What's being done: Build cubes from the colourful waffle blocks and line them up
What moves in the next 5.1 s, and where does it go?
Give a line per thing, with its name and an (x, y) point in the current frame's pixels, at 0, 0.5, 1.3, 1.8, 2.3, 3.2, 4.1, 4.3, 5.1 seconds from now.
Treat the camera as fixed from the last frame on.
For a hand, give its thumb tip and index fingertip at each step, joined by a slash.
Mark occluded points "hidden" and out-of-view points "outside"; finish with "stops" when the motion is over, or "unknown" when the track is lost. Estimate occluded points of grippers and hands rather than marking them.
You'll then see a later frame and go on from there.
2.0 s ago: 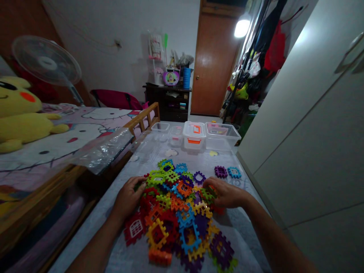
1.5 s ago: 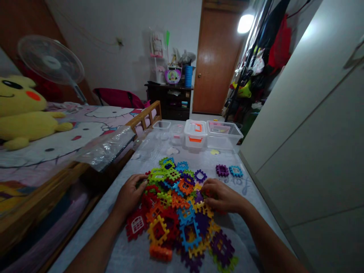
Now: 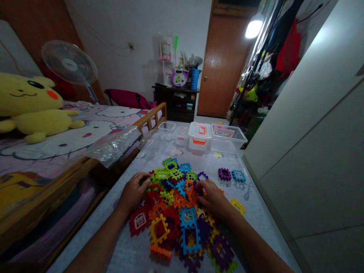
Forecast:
orange waffle block: (161, 253) (161, 253) (161, 253) (161, 253) outside (148, 232) (152, 183) stops
purple frame waffle block: (202, 177) (202, 177) (202, 177) (202, 177) (202, 177) (202, 177) (202, 177) (210, 191) (208, 199)
left hand: (150, 179)/(152, 177) (150, 179)/(152, 177) (151, 179)/(152, 177) (155, 201)/(156, 201) outside (139, 234)/(150, 230) (147, 183)/(149, 179) (148, 183)/(150, 181) (149, 184)/(151, 181)
right hand: (201, 197)/(197, 193) (209, 183)/(203, 180) (208, 183)/(204, 176) (208, 187)/(206, 183) (209, 187)/(207, 184) (215, 187)/(207, 183) (215, 180)/(212, 180) (213, 183)/(208, 185) (211, 209)/(203, 195)

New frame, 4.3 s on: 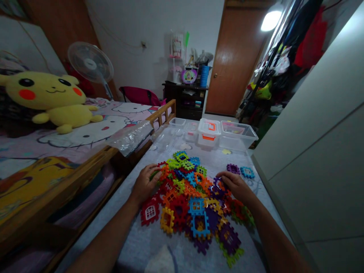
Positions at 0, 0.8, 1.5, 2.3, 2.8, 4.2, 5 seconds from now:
purple frame waffle block: (219, 183) (217, 190) (222, 176) (217, 168) (217, 169) (218, 166) (219, 167)
right hand: (222, 177)/(216, 179) (219, 200)/(211, 187) (220, 182)/(219, 172) (218, 175)/(215, 165) (219, 176)/(212, 162) (220, 172)/(216, 162) (175, 163)/(177, 155)

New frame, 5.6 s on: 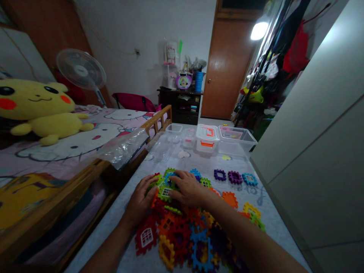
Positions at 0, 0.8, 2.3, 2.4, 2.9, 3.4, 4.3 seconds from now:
yellow waffle block: (166, 251) (166, 251) hidden outside (179, 261) (179, 229) (179, 190)
blue waffle block: (195, 174) (192, 176) (193, 173) (191, 173) (190, 173) (208, 181) (207, 192)
right hand: (168, 194)/(168, 181) (193, 180)/(188, 174) (198, 173)/(196, 169) (195, 172)/(195, 169) (191, 172)/(193, 170) (209, 182)/(207, 179) (218, 203)/(209, 185)

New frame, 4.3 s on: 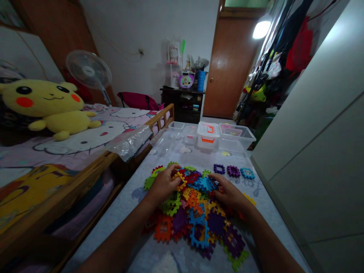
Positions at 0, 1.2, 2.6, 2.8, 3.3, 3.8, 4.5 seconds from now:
blue waffle block: (206, 183) (209, 179) (216, 183) (216, 183) (217, 183) (248, 166) (247, 171)
left hand: (180, 178)/(183, 169) (159, 169)/(159, 169) stops
right hand: (216, 193)/(208, 177) (205, 180)/(208, 177) (216, 189)/(215, 177) (216, 189)/(215, 177) (217, 189)/(216, 175) (247, 172)/(244, 159) (249, 178)/(243, 164)

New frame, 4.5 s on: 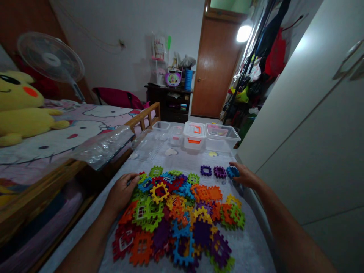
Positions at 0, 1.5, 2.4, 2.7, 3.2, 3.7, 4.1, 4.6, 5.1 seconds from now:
purple window waffle block: hidden hidden hidden hidden (167, 183) (169, 179) (176, 176) (184, 178) (198, 162)
right hand: (235, 178)/(229, 164) (207, 176)/(201, 164) (185, 182)/(179, 175) (183, 184)/(178, 177) (178, 186)/(176, 177) (176, 185)/(174, 174) (187, 171)/(181, 167) (190, 180)/(185, 174) (202, 168)/(197, 156)

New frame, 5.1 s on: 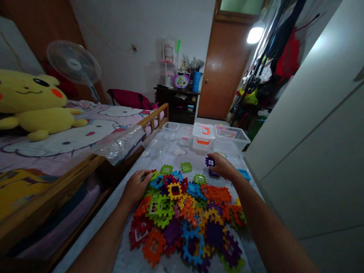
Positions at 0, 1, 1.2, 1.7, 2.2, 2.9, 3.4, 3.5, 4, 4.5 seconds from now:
purple window waffle block: (210, 162) (213, 170) stops
green window waffle block: (200, 179) (200, 179) (200, 179) (200, 179) (200, 179) (197, 167) (197, 176) (196, 176) (193, 169) hidden
right hand: (211, 169)/(206, 157) (217, 175)/(210, 165) (210, 172)/(205, 162) (191, 170)/(185, 168) (193, 169)/(190, 165) (199, 169)/(197, 167) (199, 176)/(197, 172) (198, 181)/(197, 174) (194, 176)/(194, 168) (186, 177)/(187, 169)

